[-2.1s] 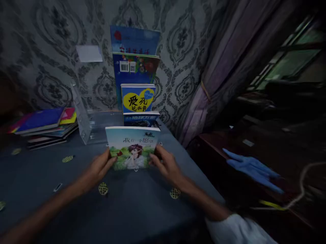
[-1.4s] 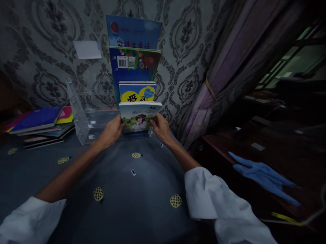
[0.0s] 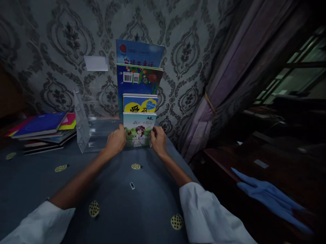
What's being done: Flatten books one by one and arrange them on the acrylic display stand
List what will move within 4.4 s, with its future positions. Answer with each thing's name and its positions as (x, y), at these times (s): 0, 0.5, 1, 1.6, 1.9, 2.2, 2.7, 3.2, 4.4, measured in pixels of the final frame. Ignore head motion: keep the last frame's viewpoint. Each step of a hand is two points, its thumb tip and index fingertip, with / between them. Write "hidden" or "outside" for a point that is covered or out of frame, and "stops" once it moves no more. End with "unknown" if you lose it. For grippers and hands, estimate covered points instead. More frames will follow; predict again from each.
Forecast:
left hand: (125, 130)/(123, 131) (125, 131)/(123, 132) (125, 125)/(120, 121) (124, 120)/(123, 110) (124, 109)/(121, 91) (123, 105)/(124, 93) (122, 105)/(122, 92) (120, 106)/(121, 92) (124, 126)/(124, 130)
right hand: (152, 132)/(148, 130) (152, 131)/(148, 129) (152, 126)/(151, 121) (152, 119)/(150, 114) (153, 108)/(155, 97) (153, 103)/(155, 94) (155, 102)/(154, 94) (155, 102)/(155, 94) (152, 125)/(150, 129)

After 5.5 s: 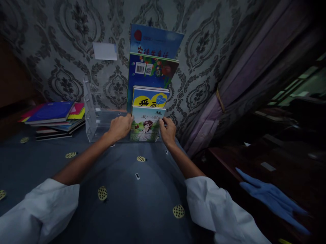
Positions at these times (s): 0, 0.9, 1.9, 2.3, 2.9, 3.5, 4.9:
blue book with a white circle and QR code: (52, 113) (52, 113) (53, 111) (51, 113) (69, 165) (94, 183) (102, 184)
left hand: (133, 118)/(129, 120) (134, 123)/(129, 123) (60, 124)/(60, 113) (47, 125)/(58, 120) (73, 183)/(81, 179) (108, 174)/(116, 165) (92, 169)/(95, 165)
right hand: (160, 119)/(157, 121) (162, 123)/(159, 123) (127, 157)/(125, 156) (127, 160)/(124, 160) (124, 162)/(121, 163) (115, 179)/(109, 169) (107, 212)/(98, 201)

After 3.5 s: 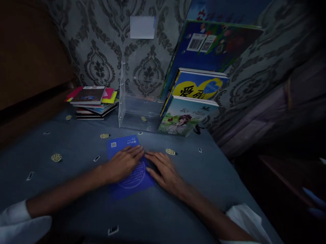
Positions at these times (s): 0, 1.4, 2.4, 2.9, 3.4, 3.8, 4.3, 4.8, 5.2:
blue book with a white circle and QR code: (128, 166) (135, 169) (138, 159) (141, 161) (138, 162) (135, 165) (134, 163) (138, 162) (144, 162)
left hand: (139, 160)/(146, 153) (124, 152)/(125, 149) (122, 151)/(126, 143) (135, 155)/(136, 143) (143, 170)/(149, 155) (149, 198)/(159, 179) (120, 175)/(126, 156) (121, 177)/(127, 155) (123, 159)/(128, 153)
right hand: (147, 167)/(141, 156) (140, 196)/(131, 183) (143, 159)/(146, 144) (152, 157)/(154, 145) (152, 157)/(152, 145) (156, 156)/(153, 145) (149, 160)/(147, 149) (147, 152)/(147, 142) (157, 167)/(158, 156)

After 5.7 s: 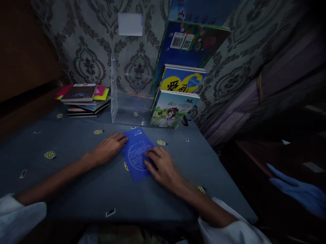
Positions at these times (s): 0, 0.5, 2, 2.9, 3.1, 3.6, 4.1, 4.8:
blue book with a white circle and QR code: (139, 153) (133, 156) (132, 156) (133, 156) (133, 155) (130, 156) (130, 156) (137, 151)
left hand: (124, 144)/(129, 141) (123, 148)/(129, 144) (118, 156)/(125, 144) (148, 196)/(160, 181) (136, 175)/(146, 162) (127, 141)/(128, 133) (129, 132)/(125, 129) (128, 156)/(132, 154)
right hand: (145, 163)/(141, 157) (140, 177)/(135, 171) (140, 142)/(138, 134) (140, 142)/(138, 134) (139, 143)/(138, 134) (132, 175)/(133, 153) (132, 181)/(132, 156) (151, 158)/(155, 139)

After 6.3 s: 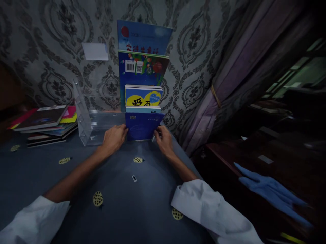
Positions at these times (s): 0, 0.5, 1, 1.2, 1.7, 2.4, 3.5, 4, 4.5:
glossy dark brown book: (42, 117) (42, 117) (42, 117) (42, 117) (42, 117) (42, 117) (37, 130) (49, 186) (67, 186)
left hand: (126, 129)/(125, 132) (128, 126)/(124, 126) (128, 126)/(124, 125) (127, 125)/(123, 113) (127, 122)/(132, 106) (73, 135)/(78, 133) (23, 147)/(41, 136) (36, 212)/(52, 195) (61, 184)/(62, 167)
right hand: (155, 131)/(153, 131) (157, 128)/(154, 121) (155, 131)/(151, 124) (156, 128)/(157, 117) (156, 120)/(155, 106) (154, 124)/(156, 107) (125, 166)/(116, 169) (119, 170)/(110, 175) (112, 172)/(103, 174)

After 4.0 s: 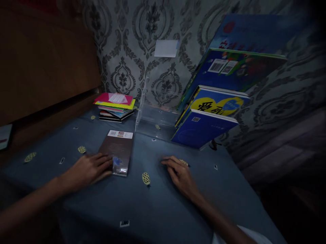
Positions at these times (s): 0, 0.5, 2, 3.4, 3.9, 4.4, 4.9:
glossy dark brown book: (116, 152) (122, 158) (154, 168) (158, 167) (158, 165) (155, 167) (155, 167)
left hand: (109, 167)/(115, 160) (120, 155)/(120, 142) (153, 154)/(155, 144) (160, 182)/(177, 188) (158, 199)/(182, 209) (148, 152)/(153, 144) (133, 173)/(145, 163)
right hand: (169, 165)/(160, 166) (163, 164)/(155, 162) (163, 157)/(165, 147) (172, 151)/(166, 144) (170, 153)/(165, 145) (168, 155)/(164, 147) (166, 164)/(164, 152)

